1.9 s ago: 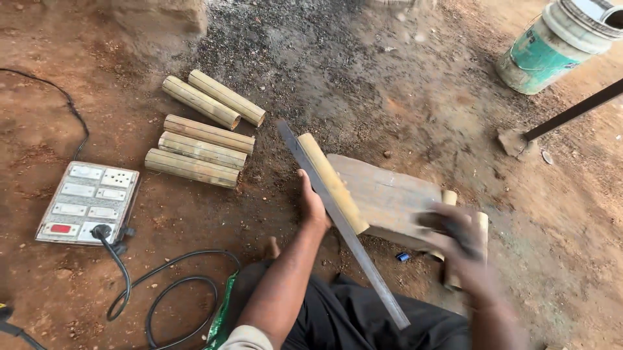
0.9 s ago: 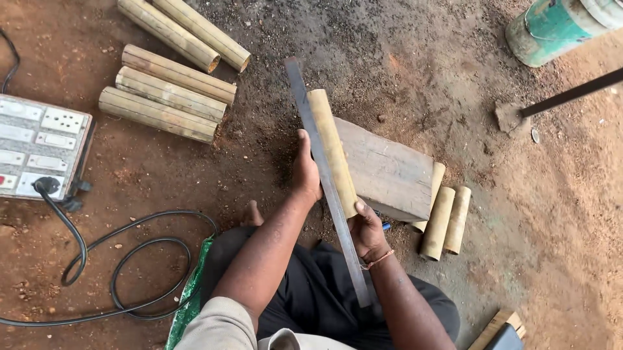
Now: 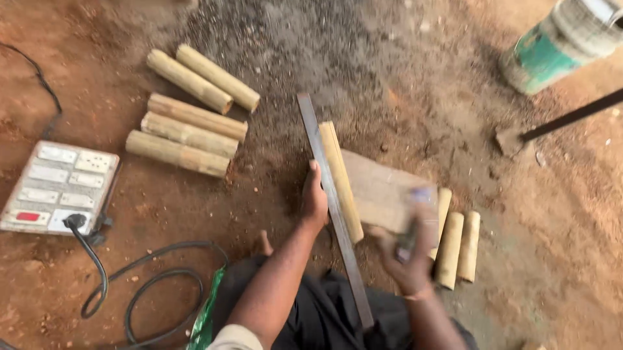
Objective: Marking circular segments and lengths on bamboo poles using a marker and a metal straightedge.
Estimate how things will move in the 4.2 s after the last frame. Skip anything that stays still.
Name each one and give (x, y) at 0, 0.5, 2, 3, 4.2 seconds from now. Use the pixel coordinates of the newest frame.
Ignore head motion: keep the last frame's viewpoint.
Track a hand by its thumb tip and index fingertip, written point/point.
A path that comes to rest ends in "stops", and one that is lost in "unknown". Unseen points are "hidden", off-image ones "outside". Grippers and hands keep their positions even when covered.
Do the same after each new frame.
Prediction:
bamboo tube: (341, 182) (353, 190) (341, 172) (337, 176) (350, 181)
metal straightedge: (336, 210) (342, 206) (336, 198) (329, 197) (342, 200)
black marker with blue tip: (411, 229) (374, 170) (367, 228) (379, 230) (394, 191)
left hand: (312, 164)/(331, 159) (324, 180)/(342, 166) (314, 172)/(330, 161) (299, 166)/(334, 161) (316, 167)/(342, 159)
right hand: (375, 234)/(403, 206) (358, 168)/(358, 150) (359, 229)/(354, 214) (360, 232)/(360, 215) (383, 190)/(385, 166)

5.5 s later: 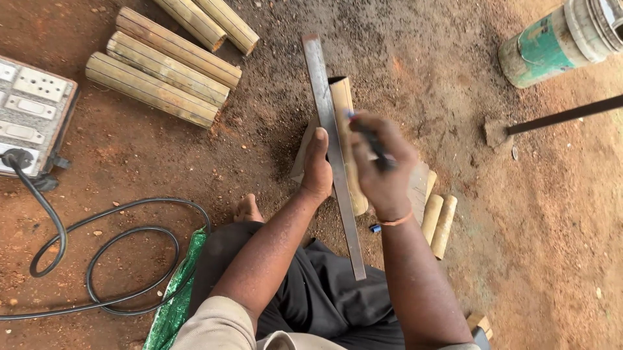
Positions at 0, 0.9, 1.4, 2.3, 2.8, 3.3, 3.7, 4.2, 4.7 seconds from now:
bamboo tube: (348, 147) (346, 138) (354, 151) (346, 143) (343, 142) (344, 139) (353, 149) (360, 152) (352, 144)
black marker with blue tip: (370, 140) (376, 193) (375, 134) (360, 161) (364, 218) (382, 215) (370, 153) (382, 115) (381, 192)
left hand: (319, 134)/(340, 122) (315, 130)/(331, 120) (326, 140)/(342, 120) (319, 135)/(337, 131) (314, 134)/(334, 125) (313, 131)/(328, 115) (328, 139)/(346, 131) (334, 140)/(350, 128) (320, 130)/(342, 124)
right hand: (356, 133)/(362, 118) (350, 199)/(356, 175) (357, 135)/(367, 110) (350, 164)/(351, 141) (355, 216)/(357, 200) (367, 211)/(373, 201) (357, 149)/(363, 135) (368, 110)/(368, 98) (360, 197)/(375, 176)

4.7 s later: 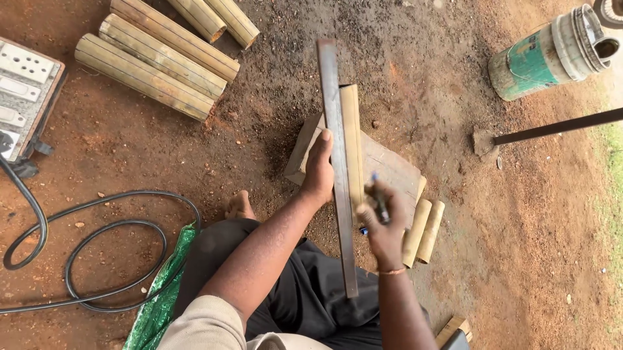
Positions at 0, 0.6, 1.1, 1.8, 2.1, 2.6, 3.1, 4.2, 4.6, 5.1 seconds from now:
bamboo tube: (352, 151) (345, 154) (347, 156) (347, 144) (354, 157) (356, 161) (354, 159) (349, 160) (343, 145) (339, 147)
metal straightedge: (339, 168) (333, 175) (334, 178) (333, 153) (341, 166) (340, 171) (339, 169) (335, 168) (330, 169) (326, 170)
black marker with blue tip: (380, 199) (375, 211) (368, 210) (387, 165) (399, 138) (385, 122) (379, 141) (372, 163) (363, 205) (380, 238)
left hand: (322, 135)/(343, 130) (315, 126)/(331, 127) (320, 126)/(333, 128) (320, 120)/(333, 117) (330, 134)/(346, 133) (333, 139)/(349, 135) (331, 137)/(346, 131) (323, 136)/(341, 132) (314, 129)/(322, 120) (307, 131)/(325, 123)
right hand: (359, 203)/(374, 183) (361, 203)/(353, 193) (357, 207)/(348, 192) (457, 197)/(443, 181) (389, 133)/(393, 120) (371, 117)/(377, 104) (366, 134)/(369, 125) (354, 156)/(357, 153) (349, 198)/(351, 192) (360, 228)/(363, 227)

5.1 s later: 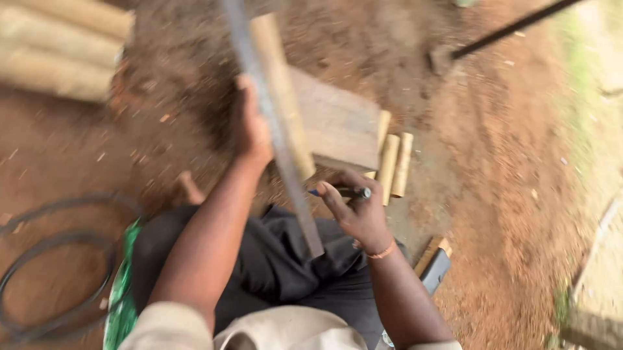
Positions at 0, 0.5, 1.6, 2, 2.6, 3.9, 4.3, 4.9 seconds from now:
bamboo tube: (284, 97) (296, 111) (287, 95) (290, 105) (297, 108) (310, 114) (310, 117) (305, 111)
metal straightedge: (274, 126) (281, 121) (279, 129) (281, 136) (287, 140) (296, 128) (296, 131) (291, 124)
black marker with blue tip: (342, 192) (322, 108) (322, 182) (366, 179) hidden (332, 61) (325, 63) (317, 99)
left hand: (240, 83)/(262, 70) (259, 92)/(282, 83) (250, 87)/(263, 72) (247, 89)/(265, 79) (246, 78)/(267, 73) (275, 94)/(295, 81) (276, 95)/(297, 85) (270, 88)/(292, 80)
right hand: (319, 186)/(322, 184) (303, 112)/(311, 98) (311, 182)/(313, 172) (350, 175)/(345, 163) (327, 164)/(309, 149) (321, 64)/(320, 38) (308, 64)/(311, 40) (302, 99)/(303, 79)

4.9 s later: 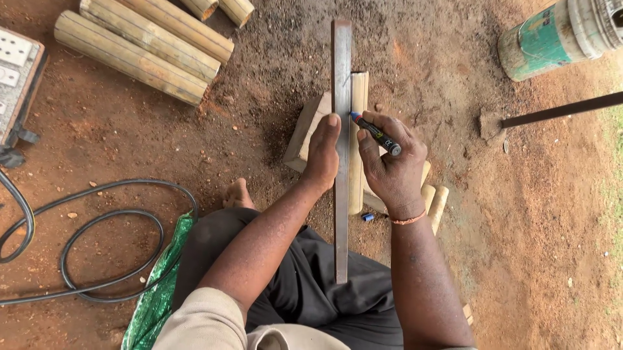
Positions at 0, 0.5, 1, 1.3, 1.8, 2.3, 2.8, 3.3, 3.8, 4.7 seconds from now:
bamboo tube: (356, 143) (347, 128) (346, 141) (346, 135) (352, 141) (352, 143) (361, 148) (359, 149) (356, 146) (345, 146)
metal straightedge: (342, 152) (333, 156) (332, 160) (332, 160) (337, 157) (338, 158) (346, 149) (345, 149) (340, 151) (331, 166)
black marker with blue tip: (376, 133) (360, 191) (364, 238) (375, 205) (375, 201) (375, 201) (396, 134) (380, 123) (371, 172) (371, 212)
left hand: (332, 119)/(350, 115) (318, 114)/(333, 106) (316, 118)/(323, 101) (315, 111)/(328, 104) (323, 111)/(339, 114) (325, 113)/(333, 112) (340, 125)/(355, 114) (338, 127)/(353, 118) (333, 124)/(346, 122) (316, 121)/(331, 114)
right hand: (363, 131)/(367, 115) (350, 190)/(351, 173) (353, 237)/(355, 220) (360, 208)/(370, 187) (369, 197)/(349, 184) (364, 197)/(349, 181) (388, 140)/(393, 108) (361, 123)/(376, 98) (358, 170)/(363, 151) (361, 215)/(368, 194)

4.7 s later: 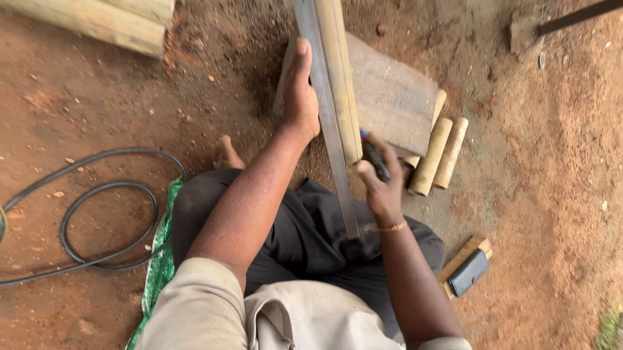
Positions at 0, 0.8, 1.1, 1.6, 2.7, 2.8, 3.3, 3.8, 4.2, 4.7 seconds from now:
bamboo tube: (341, 78) (342, 85) (348, 87) (355, 98) (351, 95) (350, 95) (347, 90) (343, 84) (350, 91) (352, 91)
black marker with blue tip: (374, 156) (374, 153) (384, 140) (393, 55) (366, 130) (366, 147) (383, 196) (361, 157) (377, 157) (398, 67)
left hand: (301, 49)/(323, 38) (308, 45)/(324, 44) (317, 51)/(334, 48) (331, 65)/(348, 59) (329, 59)/(341, 55) (328, 61)/(340, 55) (318, 62)/(329, 55) (315, 61)/(330, 57) (320, 58)/(335, 52) (327, 59)/(342, 55)
right hand: (362, 161)/(371, 136) (360, 147)/(348, 133) (365, 138)/(368, 115) (376, 54)/(385, 20) (358, 129)/(358, 108) (357, 148)/(358, 125) (361, 194)/(360, 177) (334, 166)/(351, 136) (356, 160)/(375, 134) (385, 66)/(393, 55)

